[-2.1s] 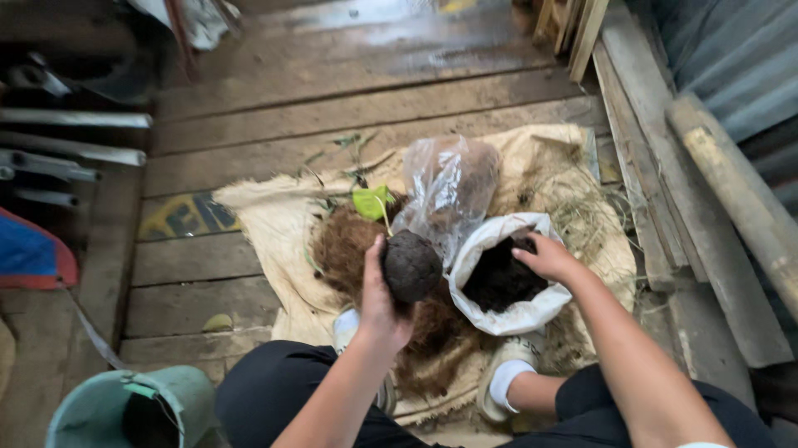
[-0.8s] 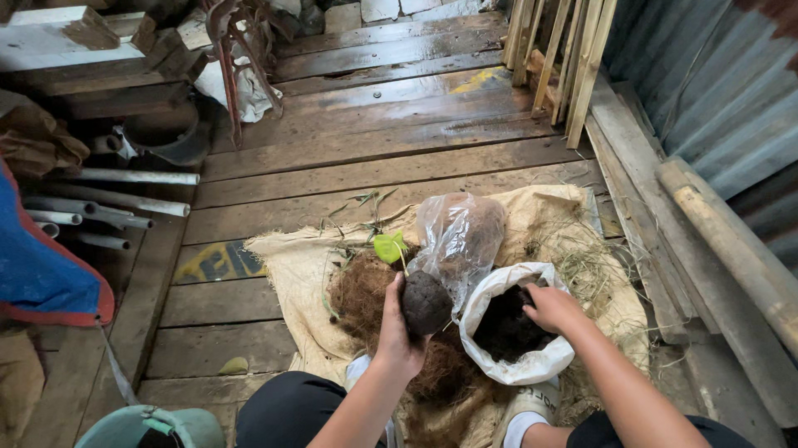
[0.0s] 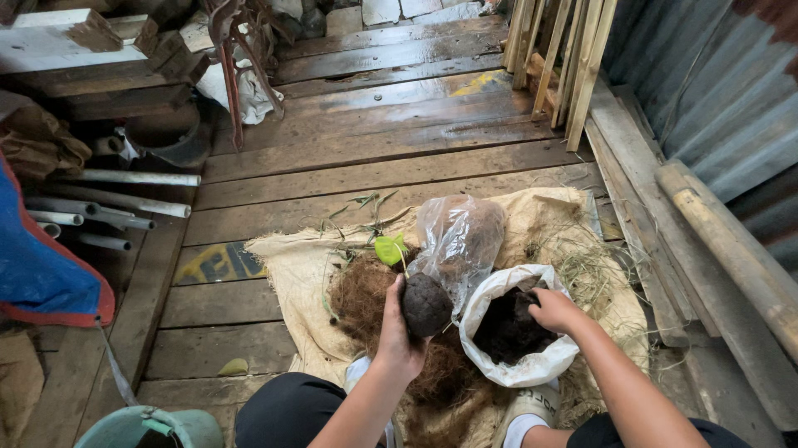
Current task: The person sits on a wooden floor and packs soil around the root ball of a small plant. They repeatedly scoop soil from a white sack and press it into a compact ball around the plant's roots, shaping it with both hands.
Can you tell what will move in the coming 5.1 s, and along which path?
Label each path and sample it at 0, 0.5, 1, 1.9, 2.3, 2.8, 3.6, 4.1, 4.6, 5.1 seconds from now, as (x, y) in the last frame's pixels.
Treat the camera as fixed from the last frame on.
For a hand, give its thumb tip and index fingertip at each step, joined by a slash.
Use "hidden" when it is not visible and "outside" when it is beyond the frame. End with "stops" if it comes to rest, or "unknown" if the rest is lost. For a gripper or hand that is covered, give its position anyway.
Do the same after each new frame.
clump of dark soil: hidden (535, 299) (528, 281) (534, 284) (538, 282) (539, 279) (539, 280) (531, 287) (535, 281) (537, 278)
left hand: (397, 280)/(421, 281) (396, 280)/(420, 281) (398, 281)/(421, 282) (398, 280)/(422, 281) (397, 281)/(422, 280) (398, 281)/(423, 282) (396, 281)/(420, 281) (379, 281)/(419, 278) (386, 281)/(421, 278) (389, 280)/(421, 279)
right hand: (531, 307)/(530, 293) (540, 297)/(535, 287) (522, 289)/(527, 276) (528, 289)/(536, 275) (530, 281)/(531, 276) (532, 282)/(540, 269) (533, 282)/(539, 276) (528, 292)/(537, 275) (531, 281)/(527, 277) (538, 273)/(531, 272)

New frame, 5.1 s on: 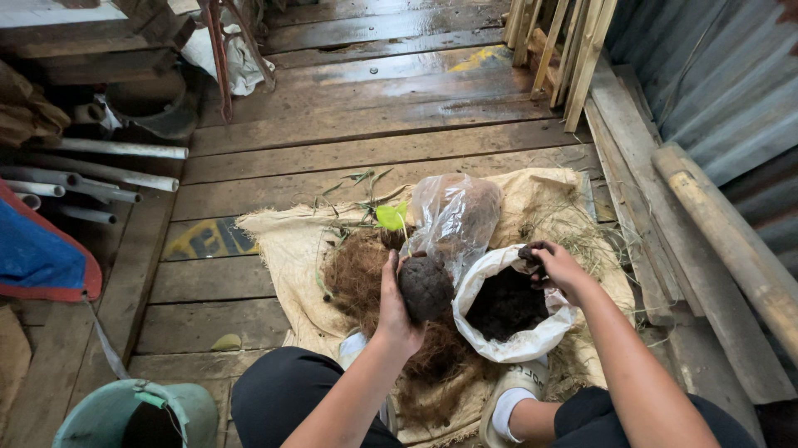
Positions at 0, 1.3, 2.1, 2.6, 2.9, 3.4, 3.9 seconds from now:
soil ball with small green plant: (425, 286) (422, 287) (423, 285) (422, 272) (417, 270) (422, 275) (423, 277)
right hand: (535, 253)/(528, 251) (539, 235)/(540, 240) (538, 241)/(542, 252) (522, 241)/(523, 245) (518, 233)/(515, 232) (437, 278)/(430, 261) (439, 289)/(421, 252)

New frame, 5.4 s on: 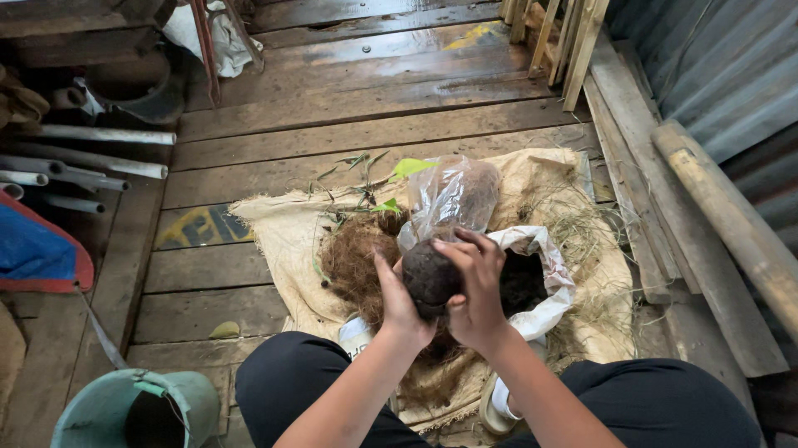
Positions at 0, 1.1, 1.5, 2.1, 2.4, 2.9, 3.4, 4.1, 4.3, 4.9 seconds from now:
soil ball with small green plant: (431, 274) (444, 269) (437, 259) (462, 249) (450, 254) (441, 254) (455, 258) (432, 243) (445, 242) (430, 256)
left hand: (374, 251)/(429, 243) (370, 249)/(409, 227) (389, 237)/(440, 232) (392, 248)/(436, 216) (402, 232)/(441, 223) (400, 233)/(444, 235) (423, 235)/(442, 227) (390, 230)/(417, 215) (430, 242)/(423, 210) (395, 235)/(421, 227)
right hand: (444, 295)/(437, 247) (468, 284)/(453, 238) (449, 288)/(446, 234) (519, 262)/(499, 227) (497, 279)/(471, 231) (463, 272)/(455, 243) (496, 276)/(482, 229) (481, 264)/(458, 226) (491, 246)/(473, 219) (452, 254)/(448, 234)

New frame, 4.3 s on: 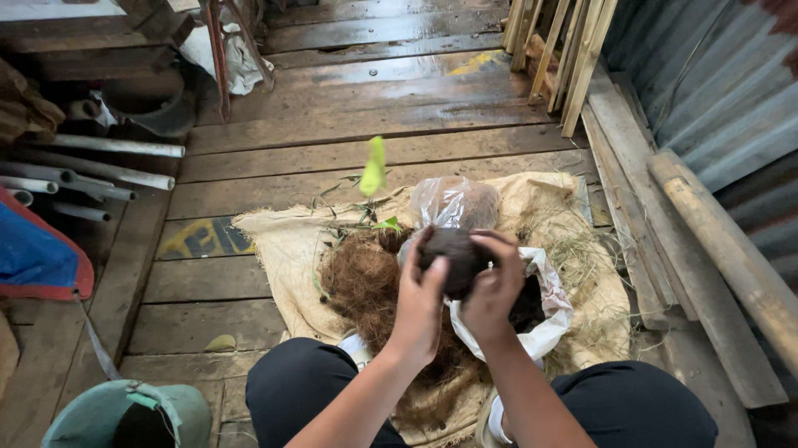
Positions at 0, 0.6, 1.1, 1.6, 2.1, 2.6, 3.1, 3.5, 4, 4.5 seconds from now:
soil ball with small green plant: (451, 261) (436, 275) (456, 273) (437, 281) (435, 282) (436, 277) (442, 286) (439, 285) (434, 284) (463, 269)
left hand: (437, 262)/(430, 230) (402, 253)/(427, 247) (425, 264)/(440, 248) (385, 259)/(424, 246) (386, 260)/(422, 253) (391, 254)/(419, 251) (385, 258)/(424, 244) (386, 256)/(433, 252) (381, 261)/(419, 257) (395, 293)/(409, 228)
right hand: (496, 267)/(478, 240) (458, 273)/(455, 254) (517, 257)/(506, 238) (483, 274)/(467, 242) (467, 268)/(469, 252) (441, 285)/(450, 266) (509, 255)/(486, 244) (477, 287)/(474, 258) (433, 277)/(454, 238) (483, 253)/(466, 232)

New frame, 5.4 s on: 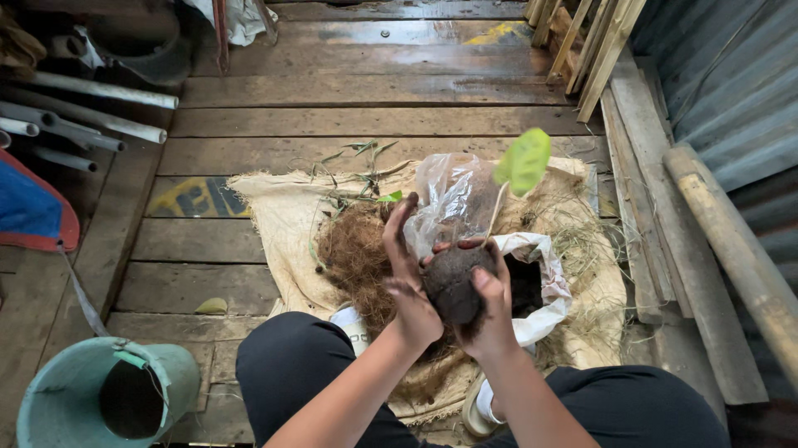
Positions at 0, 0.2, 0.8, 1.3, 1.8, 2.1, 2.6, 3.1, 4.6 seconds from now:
soil ball with small green plant: (458, 284) (455, 291) (488, 266) (528, 262) (510, 275) (506, 274) (458, 280) (454, 282) (462, 292)
left hand: (402, 285)/(407, 207) (395, 312)/(413, 215) (444, 259)/(441, 223) (514, 318)/(497, 254) (498, 311)/(477, 252) (492, 313)/(475, 260) (419, 250)/(453, 228) (431, 253)/(445, 248) (451, 264)/(452, 257)
right hand: (478, 271)/(465, 245) (480, 287)/(461, 249) (542, 245)/(495, 224) (579, 250)/(537, 225) (552, 262)/(524, 227) (544, 251)/(519, 226) (513, 246)/(496, 226) (497, 275)/(485, 240) (505, 307)/(487, 250)

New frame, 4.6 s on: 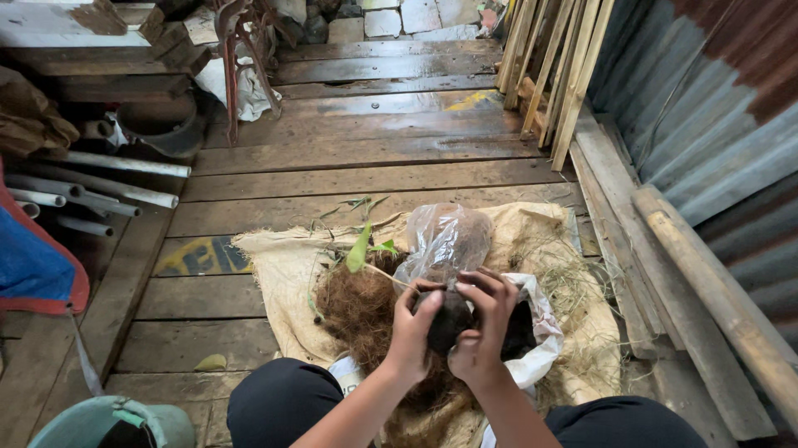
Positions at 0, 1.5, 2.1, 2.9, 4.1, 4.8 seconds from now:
soil ball with small green plant: (448, 321) (430, 308) (397, 271) (363, 275) (409, 264) (404, 274)
left hand: (437, 297)/(439, 292) (416, 285)/(428, 279) (370, 241)/(389, 237) (324, 251)/(348, 250) (373, 253)/(393, 237) (379, 265)/(390, 251)
right hand: (483, 329)/(466, 280) (465, 292)/(447, 242) (441, 255)/(418, 214) (365, 312)/(368, 261) (426, 286)/(427, 252) (414, 306)/(423, 266)

